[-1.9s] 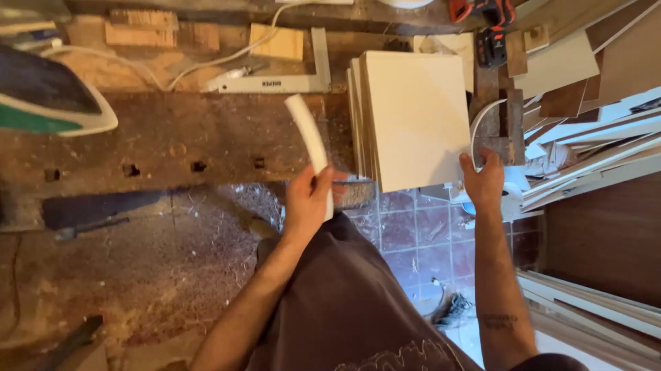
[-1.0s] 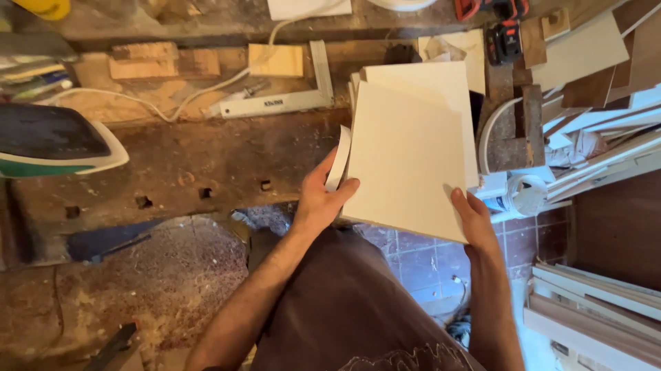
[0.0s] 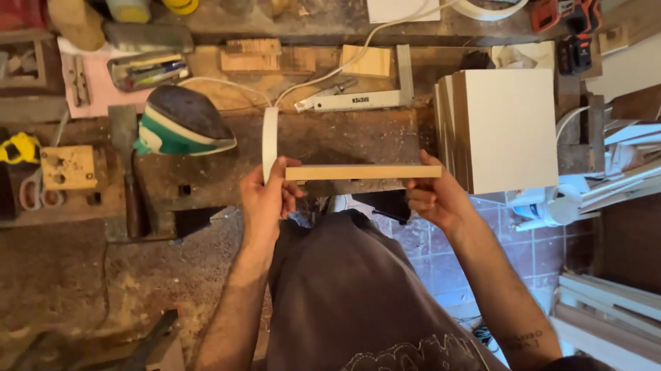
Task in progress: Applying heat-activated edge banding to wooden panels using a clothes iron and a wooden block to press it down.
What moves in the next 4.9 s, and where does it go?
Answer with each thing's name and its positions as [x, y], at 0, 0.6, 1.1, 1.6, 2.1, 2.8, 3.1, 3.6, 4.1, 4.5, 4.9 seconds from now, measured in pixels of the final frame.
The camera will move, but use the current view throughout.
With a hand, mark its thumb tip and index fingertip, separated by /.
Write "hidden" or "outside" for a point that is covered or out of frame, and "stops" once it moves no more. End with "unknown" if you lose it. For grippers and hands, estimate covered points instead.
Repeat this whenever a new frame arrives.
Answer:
white edge banding strip: [270, 144] [266, 110] [285, 109] [394, 206] [370, 155] [377, 155] [364, 156] stops
left hand: [281, 158]/[295, 162] [284, 142]/[294, 141] [284, 139]/[278, 139] [355, 214]/[350, 205] [303, 155]/[300, 146] [298, 150]/[303, 148] [297, 150]/[301, 148] stops
right hand: [420, 150]/[411, 174] [446, 155]/[437, 144] [452, 143]/[456, 127] [440, 198]/[449, 190] [427, 147]/[432, 143] [428, 146]/[434, 139] [368, 162]/[370, 155] [366, 158]/[362, 157] [365, 162]/[364, 156] stops

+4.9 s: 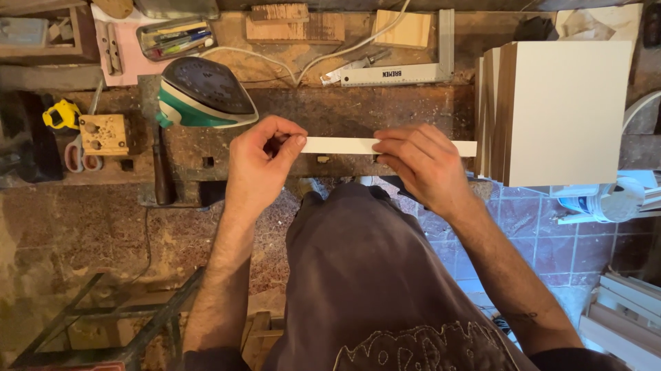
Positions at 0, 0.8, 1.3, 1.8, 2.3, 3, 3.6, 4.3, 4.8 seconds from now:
white edge banding strip: [372, 146] [369, 143] [370, 145] [382, 154] [412, 154] [428, 151] [445, 151] [465, 153] hidden
white laminated wooden panel: [368, 149] [368, 149] [368, 149] [368, 149] [368, 149] [368, 149] [368, 149] [438, 158] hidden
green and white clothes iron: [205, 95] [204, 94] [220, 88] [241, 157] [275, 149] [270, 144] [327, 136] [386, 138] [426, 138]
left hand: [299, 134]/[304, 134] [193, 126]/[157, 90] [213, 110]/[186, 74] [290, 170]/[273, 118] [315, 170]/[303, 129] [307, 168]/[297, 129] [371, 170]/[369, 130] [441, 174]/[453, 133] [474, 148]/[493, 143]
right hand: [375, 153]/[377, 147] [371, 149]/[371, 144] [375, 149]/[375, 146] [385, 160]/[384, 153] [415, 163]/[421, 153] [446, 163]/[451, 156] [466, 165]/[471, 155] [446, 156]/[448, 148] [437, 160]/[443, 154]

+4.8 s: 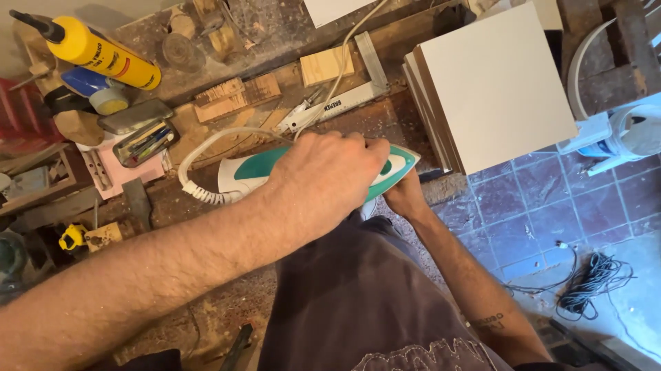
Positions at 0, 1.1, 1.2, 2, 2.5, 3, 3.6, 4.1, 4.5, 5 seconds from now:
white edge banding strip: hidden hidden hidden hidden hidden [349, 173] [357, 171] [349, 174] [343, 177] [335, 180]
white laminated wooden panel: hidden hidden hidden hidden hidden [355, 174] [352, 174] [346, 177] [342, 179] [337, 182]
green and white clothes iron: [320, 173] [312, 172] [312, 172] [313, 162] [287, 177] [217, 205] [250, 194] [339, 170] [339, 163] [210, 204]
left hand: [347, 175]/[364, 164] [347, 167]/[360, 166] [342, 178]/[364, 164] [363, 152]/[364, 170] [339, 165]/[340, 186] [266, 223]/[261, 183] [282, 216]/[271, 178] [380, 193]/[381, 152] [374, 184]/[378, 150] [245, 225]/[232, 192]
right hand: [372, 177]/[375, 169] [372, 175]/[374, 167] [372, 174]/[374, 165] [367, 175]/[369, 166] [369, 175]/[371, 166] [361, 175]/[364, 166] [363, 176]/[360, 165] [370, 169]/[363, 155] [374, 173]/[368, 165] [361, 173]/[359, 164]

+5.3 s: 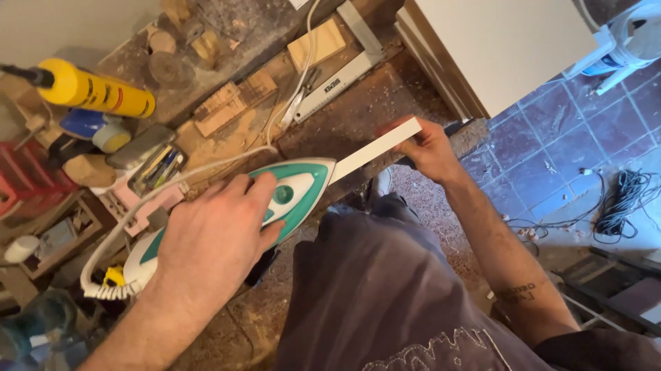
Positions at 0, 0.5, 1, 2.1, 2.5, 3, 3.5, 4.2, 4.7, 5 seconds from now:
white edge banding strip: [353, 161] [357, 158] [364, 154] hidden hidden [350, 155] [359, 152] [370, 150] [347, 162] [342, 160]
white laminated wooden panel: [353, 163] [357, 160] [364, 156] hidden hidden [346, 160] [352, 158] [364, 154] [347, 163] [343, 161]
green and white clothes iron: [238, 218] [243, 213] [255, 206] [337, 136] [314, 142] [179, 188] [202, 196] [190, 210] stops
wooden block with holes: [145, 275] [145, 275] [145, 275] [145, 275] [145, 275] [145, 275] [145, 275] [145, 275] [79, 307] [222, 242]
left hand: [278, 229]/[257, 201] [287, 227]/[267, 191] [295, 218]/[277, 188] [409, 136]/[409, 143] [371, 150]/[364, 156] [160, 221]/[128, 204] [180, 224]/[158, 215] [160, 255]/[103, 282] [67, 301]/[25, 299] [244, 269]/[195, 200]
right hand: [390, 142]/[384, 132] [391, 143]/[385, 132] [394, 141]/[386, 130] [354, 153]/[353, 142] [371, 143]/[370, 128] [373, 143]/[373, 134] [374, 145]/[382, 137] [384, 140]/[395, 128] [378, 146]/[379, 133] [375, 145]/[375, 130]

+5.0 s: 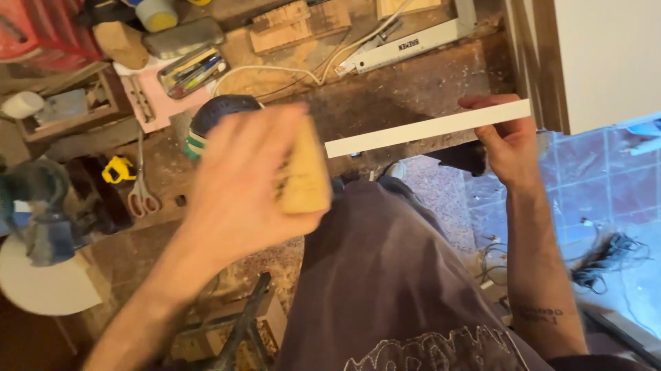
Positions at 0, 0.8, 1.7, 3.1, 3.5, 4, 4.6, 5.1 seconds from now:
white edge banding strip: [429, 129] [354, 143] [431, 133] [445, 120] [357, 135] [417, 126] [424, 25] [414, 45]
white laminated wooden panel: [429, 130] [356, 145] [433, 135] [447, 122] [359, 138] [416, 134] [405, 93] [424, 116]
wooden block with holes: [299, 170] [520, 126] [400, 149] [428, 146] [523, 125] [311, 179] [187, 227] [184, 203]
left hand: [314, 206]/[296, 113] [528, 162]/[578, 55] [444, 169]/[449, 95] [447, 166]/[454, 102] [520, 152]/[554, 92] [323, 193]/[308, 159] [195, 241]/[148, 222] [186, 211]/[139, 195]
right hand: [477, 124]/[478, 109] [510, 123]/[497, 124] [499, 125]/[477, 116] [477, 120]/[476, 111] [468, 129]/[469, 113] [471, 123]/[475, 109] [478, 52]/[464, 47] [468, 45]/[470, 74]

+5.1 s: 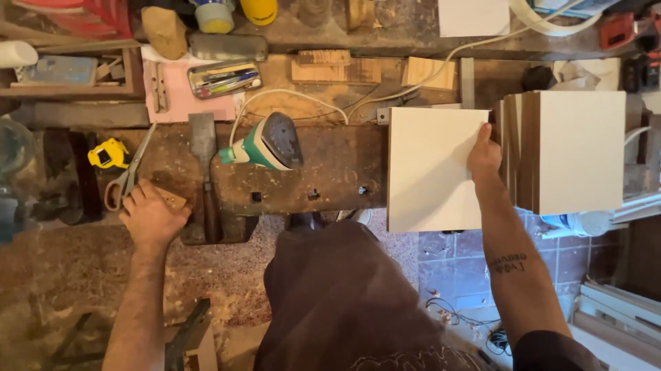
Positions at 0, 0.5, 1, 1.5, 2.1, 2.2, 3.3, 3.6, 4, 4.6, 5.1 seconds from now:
white laminated wooden panel: [436, 170] [443, 160] [435, 161] [434, 153] stops
wooden block with holes: [167, 201] [176, 204] [164, 184] [158, 189] stops
white laminated wooden panel: [581, 151] [581, 151] [581, 151] [581, 151] [559, 147] [567, 154] [496, 195] [489, 183] [514, 181] [510, 179] [540, 177]
white edge banding strip: hidden hidden hidden hidden hidden hidden hidden hidden hidden [616, 148] [644, 162]
left hand: [189, 210]/[141, 181] [180, 221]/[152, 176] [210, 195]/[172, 174] [367, 234]/[359, 211] [550, 205]/[521, 180] [540, 192]/[522, 184] [460, 178]/[443, 207] [470, 146]/[450, 166] [510, 191]/[513, 158] [545, 185]/[533, 158] [569, 173]/[556, 158]
right hand: [487, 123]/[475, 146] [484, 119]/[483, 143] [475, 129]/[480, 142] [577, 143]/[571, 138] [583, 177]/[618, 175] [577, 181]/[611, 181] [543, 189]/[518, 181] [553, 171]/[525, 173] [658, 187]/[643, 178] [614, 173]/[613, 176] [653, 170]/[645, 173]

